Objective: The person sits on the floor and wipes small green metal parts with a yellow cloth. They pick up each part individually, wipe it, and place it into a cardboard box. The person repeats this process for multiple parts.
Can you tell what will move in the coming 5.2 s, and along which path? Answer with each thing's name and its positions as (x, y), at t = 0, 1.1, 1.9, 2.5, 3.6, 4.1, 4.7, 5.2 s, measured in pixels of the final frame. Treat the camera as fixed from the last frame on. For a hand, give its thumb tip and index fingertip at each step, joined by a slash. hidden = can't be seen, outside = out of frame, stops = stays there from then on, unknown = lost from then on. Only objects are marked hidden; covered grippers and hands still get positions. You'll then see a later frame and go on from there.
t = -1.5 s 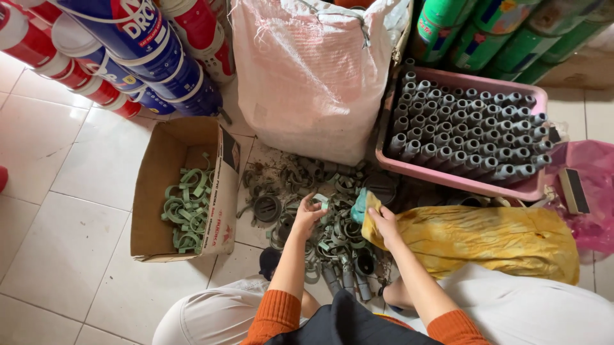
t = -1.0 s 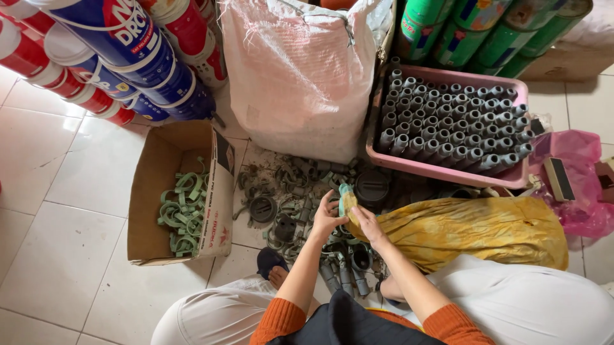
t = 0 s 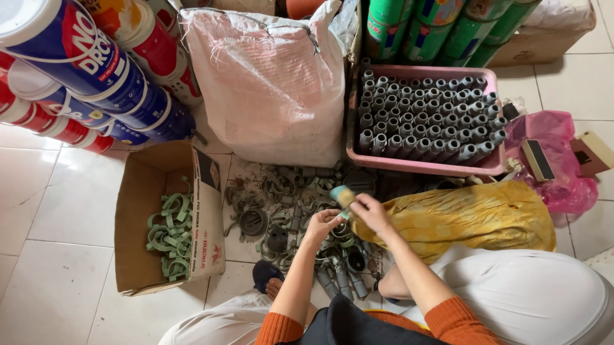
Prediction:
small green pipe clamp: (343, 215) (353, 221) (336, 205) (330, 203) (332, 204) (333, 208) (339, 223) (337, 216)
left hand: (343, 217)/(341, 211) (350, 223)/(350, 221) (336, 215)/(336, 213) (339, 210)/(328, 207) (339, 214)/(335, 209) (331, 207)/(330, 204) (339, 218)/(335, 216) (337, 215)/(334, 210)
right hand: (349, 206)/(349, 201) (367, 201)/(368, 199) (363, 195)/(365, 193) (338, 211)/(339, 205) (346, 208)/(346, 208) (335, 220)/(334, 218) (345, 226)/(344, 224) (348, 216)/(355, 214)

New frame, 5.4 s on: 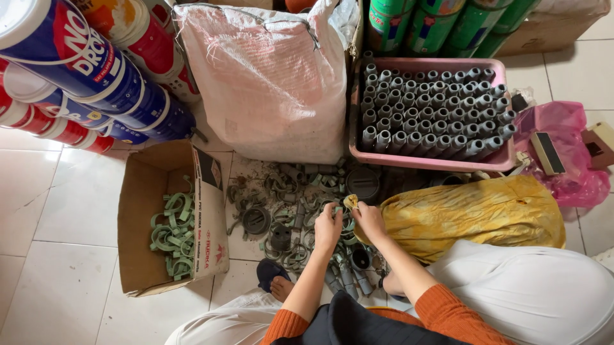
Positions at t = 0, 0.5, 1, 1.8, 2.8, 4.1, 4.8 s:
small green pipe clamp: (338, 213) (336, 216) (350, 216) (253, 195) hidden hidden hidden
left hand: (340, 212)/(337, 206) (326, 214)/(321, 216) (356, 227)/(345, 214) (261, 201)/(263, 202) (335, 244)/(333, 230) (268, 230)/(261, 212) (275, 225)/(276, 207)
right hand: (352, 210)/(359, 214) (370, 198)/(369, 196) (362, 200)/(356, 206) (372, 232)/(374, 219) (400, 182)/(403, 179) (399, 205)/(403, 191) (391, 203)/(392, 192)

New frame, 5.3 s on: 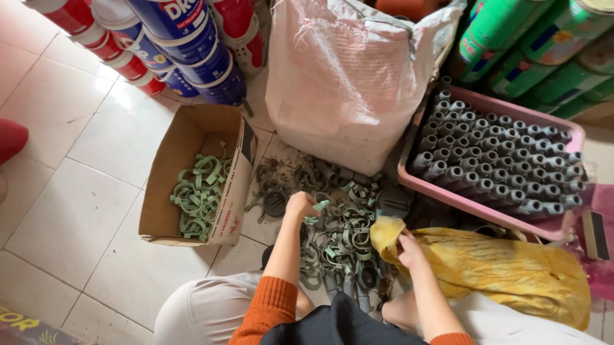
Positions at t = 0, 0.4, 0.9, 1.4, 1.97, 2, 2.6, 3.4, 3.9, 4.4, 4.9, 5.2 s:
small green pipe clamp: (316, 211) (353, 226) (367, 240) (362, 232) (365, 233) (365, 234) (372, 226) (363, 235) (364, 238) (364, 234) (367, 242) (364, 233)
left hand: (320, 216)/(314, 206) (361, 242)/(357, 243) (370, 250)/(366, 246) (366, 238)/(362, 240) (362, 235)/(363, 233) (362, 235)/(364, 234) (372, 239)/(372, 226) (368, 234)/(364, 228) (359, 230)/(366, 227) (356, 231)/(365, 221) (371, 247)/(365, 234) (368, 235)/(360, 228)
right hand: (391, 232)/(395, 222) (366, 239)/(363, 232) (386, 235)/(387, 236) (371, 241)/(372, 231) (379, 235)/(379, 232) (378, 236)/(378, 234) (370, 230)/(369, 230) (363, 240)/(367, 241) (367, 239)/(365, 232) (368, 235)/(365, 231) (378, 242)/(376, 245) (381, 233)/(381, 224)

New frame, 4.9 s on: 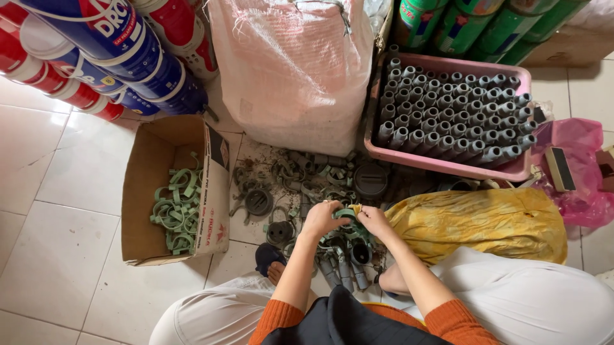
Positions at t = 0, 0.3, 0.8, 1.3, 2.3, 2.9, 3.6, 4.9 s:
small green pipe clamp: (345, 216) (341, 208) (330, 214) (170, 194) hidden hidden hidden hidden
small green pipe clamp: hidden hidden hidden hidden hidden (309, 211) (345, 218) (349, 204)
left hand: (350, 220)/(343, 209) (345, 209)/(338, 204) (325, 212)/(321, 214) (179, 206)/(175, 199) (302, 226)/(300, 219) (307, 220)/(304, 219) (344, 223)/(340, 219) (353, 219)/(353, 209)
right hand: (360, 215)/(359, 218) (359, 205)/(358, 197) (385, 196)/(390, 195) (386, 208)/(393, 204) (363, 224)/(371, 222) (374, 217)/(373, 210) (359, 208)/(356, 210) (358, 201)/(355, 203)

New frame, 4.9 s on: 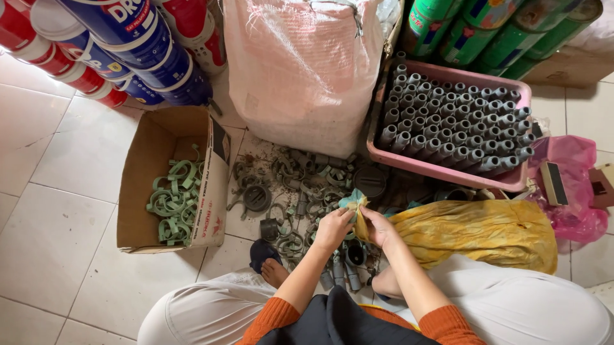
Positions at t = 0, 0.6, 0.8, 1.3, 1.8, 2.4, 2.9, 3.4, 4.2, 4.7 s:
small green pipe clamp: (349, 208) (353, 211) (354, 214) (346, 215) (345, 215) (348, 212) (351, 212) (348, 224) (353, 219) (342, 208)
left hand: (353, 223)/(353, 213) (350, 208)/(352, 199) (353, 208)/(354, 197) (352, 212)/(345, 201) (350, 222)/(346, 216) (349, 223)/(343, 214) (350, 223)/(345, 213) (353, 234)/(350, 222) (345, 219)/(345, 215) (340, 211)/(333, 204)
right hand: (358, 205)/(355, 208) (367, 202)/(364, 205) (361, 204)/(357, 207) (357, 206)/(353, 209) (349, 215)/(350, 218) (357, 201)/(358, 196) (372, 196)/(365, 198) (351, 215)/(352, 215) (383, 204)/(381, 200) (353, 212)/(354, 210)

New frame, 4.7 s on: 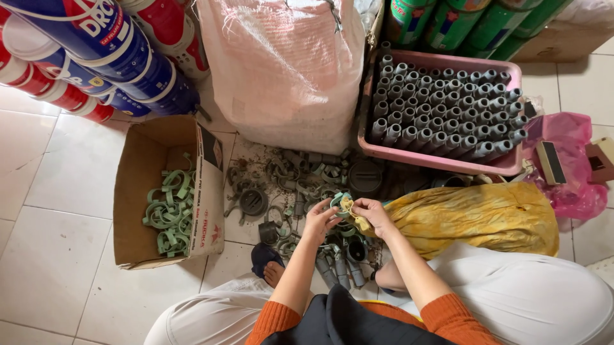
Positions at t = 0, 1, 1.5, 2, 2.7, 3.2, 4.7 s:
small green pipe clamp: (339, 204) (339, 194) (341, 200) (345, 204) (352, 214) (344, 206) (292, 195)
left hand: (336, 208)/(329, 201) (341, 206)/(332, 191) (342, 208)/(332, 195) (336, 204)/(337, 198) (346, 214)/(346, 203) (336, 207)/(337, 194) (286, 198)/(280, 197)
right hand: (349, 208)/(351, 206) (379, 202)/(376, 197) (351, 206)/(356, 199) (350, 200)/(351, 193) (346, 207)/(353, 198) (373, 192)/(374, 191) (368, 215)/(368, 205)

